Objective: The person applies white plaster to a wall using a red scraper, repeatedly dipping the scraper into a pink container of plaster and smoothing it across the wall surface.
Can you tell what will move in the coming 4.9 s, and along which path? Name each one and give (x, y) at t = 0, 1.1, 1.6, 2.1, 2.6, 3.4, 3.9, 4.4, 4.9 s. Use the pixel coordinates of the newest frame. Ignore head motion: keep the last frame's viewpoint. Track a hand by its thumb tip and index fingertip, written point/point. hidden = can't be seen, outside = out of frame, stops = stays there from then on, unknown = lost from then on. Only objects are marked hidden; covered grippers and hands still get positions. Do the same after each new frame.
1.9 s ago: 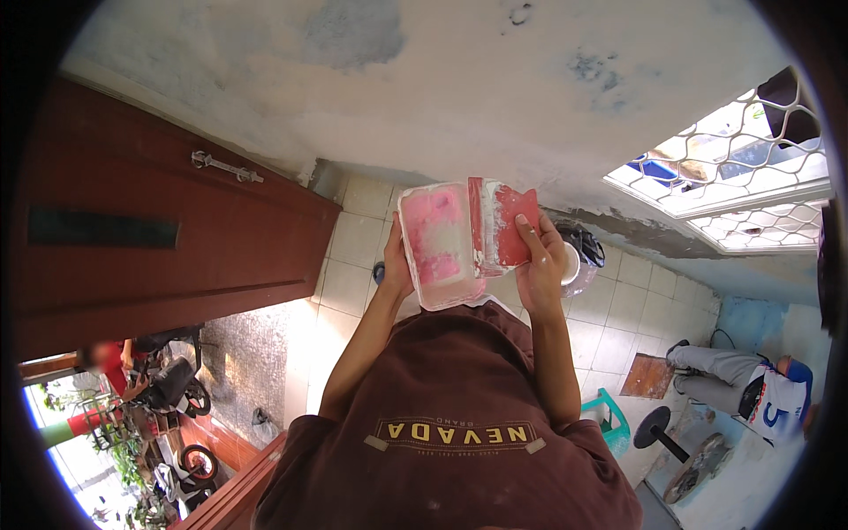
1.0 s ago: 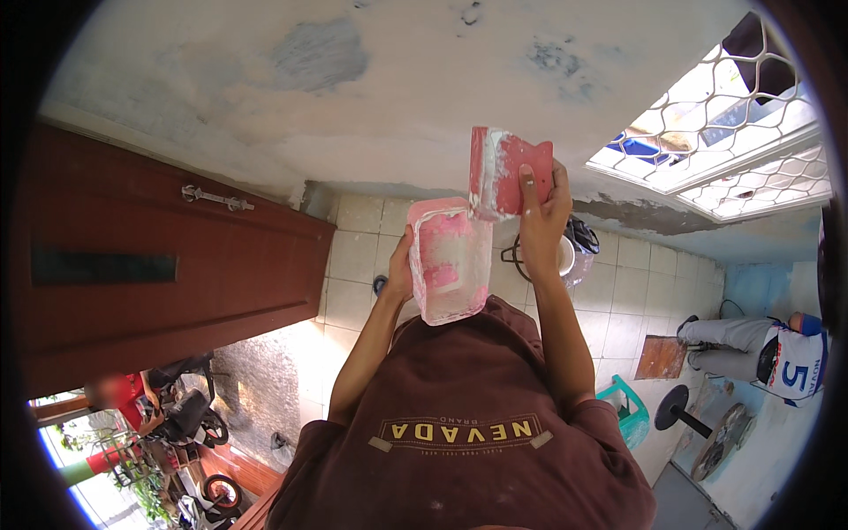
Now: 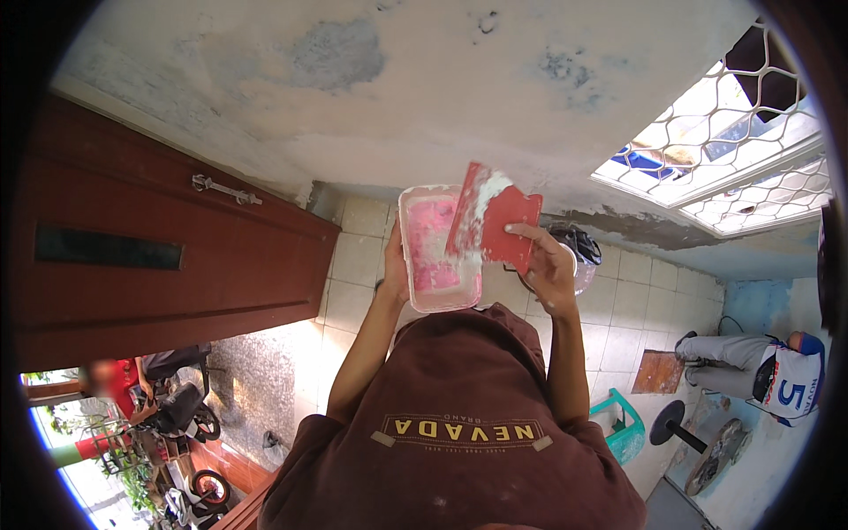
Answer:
pink plastic container: (439, 249) (455, 277) (454, 283) (393, 249) (389, 202) (380, 210) (480, 217) (512, 222) (511, 231)
red scraper: (493, 220) (492, 228) (492, 183) (519, 193) (625, 40) hidden hidden hidden hidden
left hand: (397, 217)/(433, 211) (422, 232)/(451, 229) (415, 242)/(446, 242) (369, 248)/(390, 231) (358, 186)/(387, 172) (348, 187)/(381, 177) (448, 198)/(478, 188) (481, 208)/(510, 196) (479, 218)/(509, 204)
right hand: (518, 266)/(514, 241) (507, 215)/(526, 188) (509, 174)/(529, 158) (538, 200)/(534, 184) (638, 59)/(643, 43) unknown

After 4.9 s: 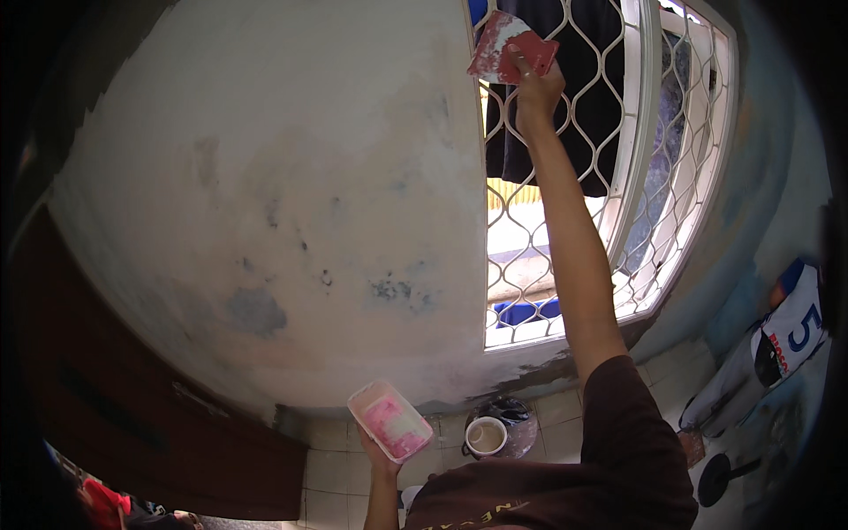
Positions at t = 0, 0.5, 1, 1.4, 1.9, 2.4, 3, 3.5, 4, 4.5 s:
pink plastic container: (390, 421) (395, 418) (388, 420) (388, 421) (389, 416) (362, 412) (367, 418) (396, 429) (393, 433) (392, 436)
red scraper: (511, 50) (488, 57) (479, 59) (477, 55) (406, 63) (395, 74) (517, 39) (510, 55) (508, 103) (506, 112)
left hand: (359, 417)/(383, 402) (363, 415)/(385, 401) (356, 417)/(379, 402) (355, 418)/(378, 403) (357, 407)/(380, 397) (333, 397)/(361, 390) (337, 408)/(362, 398) (365, 425)/(387, 412) (358, 430)/(380, 414) (360, 431)/(383, 417)
right hand: (507, 48)/(516, 44) (484, 54)/(502, 51) (473, 53)/(499, 46) (472, 51)/(498, 44) (409, 86)/(407, 58) (399, 93)/(399, 67) (521, 33)/(528, 28) (512, 49)/(516, 43) (512, 98)/(514, 91) (511, 107)/(515, 102)

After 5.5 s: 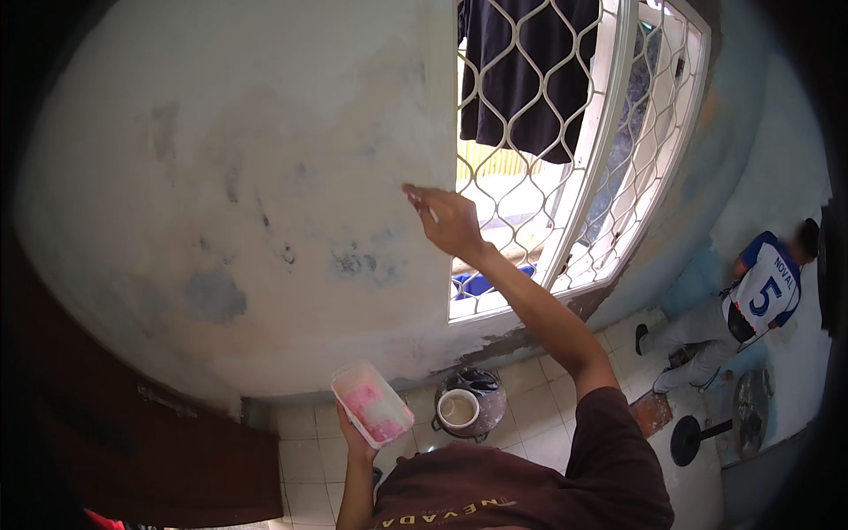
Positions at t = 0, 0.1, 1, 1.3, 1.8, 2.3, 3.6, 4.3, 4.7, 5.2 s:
pink plastic container: (372, 405) (363, 409) (328, 407) (327, 402) (309, 400) (268, 414) (233, 430) (277, 451) (312, 455) (409, 432)
red scraper: (421, 203) (423, 170) (396, 48) (426, 56) (374, 62) (231, 108) (212, 380) (266, 437) (301, 441) (419, 420)
left hand: (337, 402)/(362, 386) (329, 403)/(354, 388) (298, 396)/(324, 387) (295, 390)/(322, 380) (281, 387)/(309, 377) (243, 402)/(267, 388) (207, 432)/(225, 415) (251, 447)/(271, 434) (285, 451)/(302, 441) (379, 434)/(396, 421)
right hand: (419, 190)/(406, 179) (423, 160)/(410, 148) (403, 69)/(406, 51) (411, 78)/(409, 59) (377, 80)/(381, 62) (267, 119)/(257, 99) (225, 376)/(231, 378) (279, 438)/(278, 425) (313, 446)/(314, 439) (424, 420)/(425, 408)

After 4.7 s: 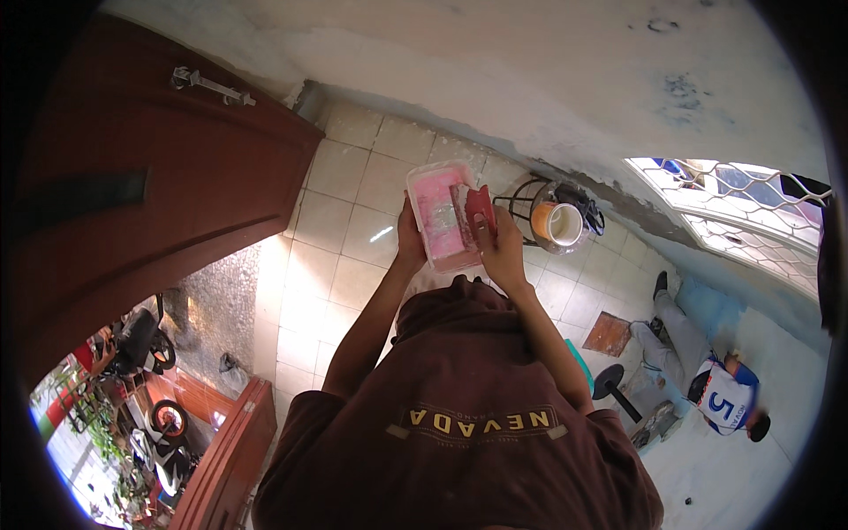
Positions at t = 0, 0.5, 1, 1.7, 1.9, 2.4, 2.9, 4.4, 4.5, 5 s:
pink plastic container: (444, 216) (552, 246) (613, 271) (570, 236) stops
red scraper: (473, 212) (586, 252) (629, 284) (582, 247) (586, 245) (580, 243) (580, 243) (580, 243) (580, 243) hidden
black plastic bag: (583, 208) (583, 208) (583, 208) (583, 208) (583, 208) (589, 205) (663, 234) (612, 270) (603, 265) (590, 261)
left hand: (406, 195)/(432, 188) (529, 229)/(544, 221) (575, 263)/(571, 267) (572, 252)/(569, 252) (588, 235)/(581, 233) (580, 191)/(576, 193) (654, 225)/(651, 214) (595, 271)/(601, 274) (587, 268)/(594, 271) (581, 263)/(583, 268)
right hand: (480, 222)/(482, 210) (588, 255)/(595, 243) (630, 282)/(633, 278) (581, 245)/(586, 245) (591, 240)/(596, 239) (594, 207)/(589, 209) (675, 240)/(675, 224) (630, 235)/(627, 220) (616, 229)/(614, 216) (594, 223)/(592, 218)

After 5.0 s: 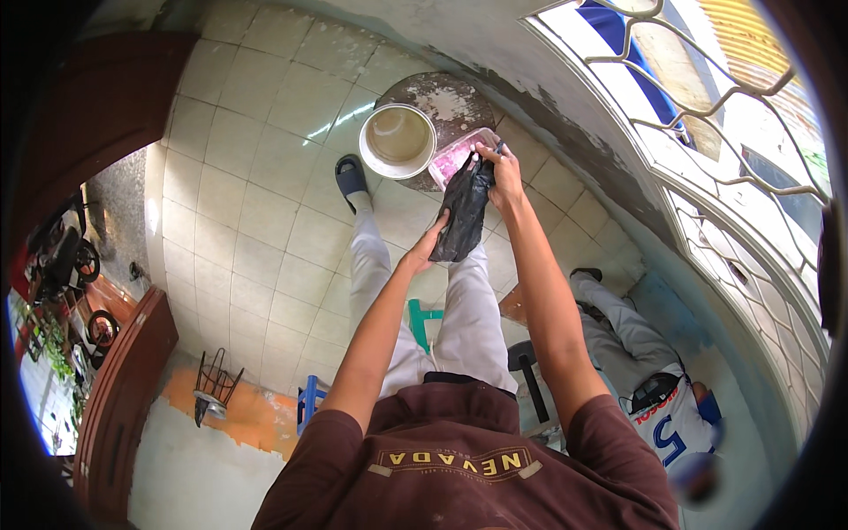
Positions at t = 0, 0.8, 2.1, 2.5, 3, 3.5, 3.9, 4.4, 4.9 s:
black plastic bag: (464, 209) (467, 206) (481, 197) (479, 196) (475, 199) (477, 194) (477, 196) (473, 206) (486, 224)
left hand: (447, 210)/(463, 218) (460, 207)/(466, 209) (475, 196)/(478, 199) (471, 197)/(476, 200) (466, 193)/(471, 196) (469, 190)/(472, 187) (470, 192)/(469, 185) (461, 197)/(447, 181) (464, 207)/(465, 184)
right hand: (479, 145)/(482, 136) (481, 154)/(482, 140) (500, 142)/(503, 131) (496, 142)/(498, 133) (492, 145)/(491, 135) (489, 146)/(489, 136) (491, 151)/(492, 138) (492, 173)/(493, 158) (507, 218)/(506, 198)

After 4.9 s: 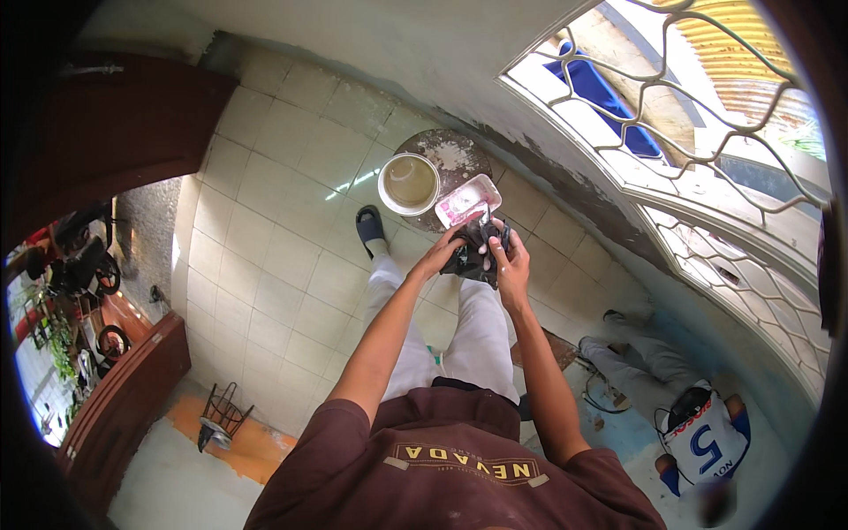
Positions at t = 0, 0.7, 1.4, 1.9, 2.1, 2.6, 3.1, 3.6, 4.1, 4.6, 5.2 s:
black plastic bag: (477, 249) (478, 237) (485, 228) (489, 218) (482, 199) (444, 152) stops
clear plastic cup: hidden hidden hidden hidden hidden hidden (467, 180) (412, 187) (411, 183) (409, 184) (434, 201)
left hand: (461, 240)/(462, 222) (450, 208)/(465, 202) (474, 204)/(472, 203) (459, 199)/(460, 196) (434, 207)/(437, 201) (404, 212)/(410, 211) (392, 206)/(395, 206) (384, 201)/(380, 193) (372, 197)/(373, 192) (376, 194)/(381, 194) (395, 217)/(403, 225)
right hand: (490, 237)/(490, 222) (487, 247)/(485, 228) (490, 236)/(488, 222) (504, 220)/(499, 207) (499, 196)/(493, 184) (452, 163)/(459, 163) (461, 176)/(467, 158) (414, 184)/(415, 176) (407, 190)/(414, 178) (406, 186)/(415, 179) (431, 219)/(440, 209)

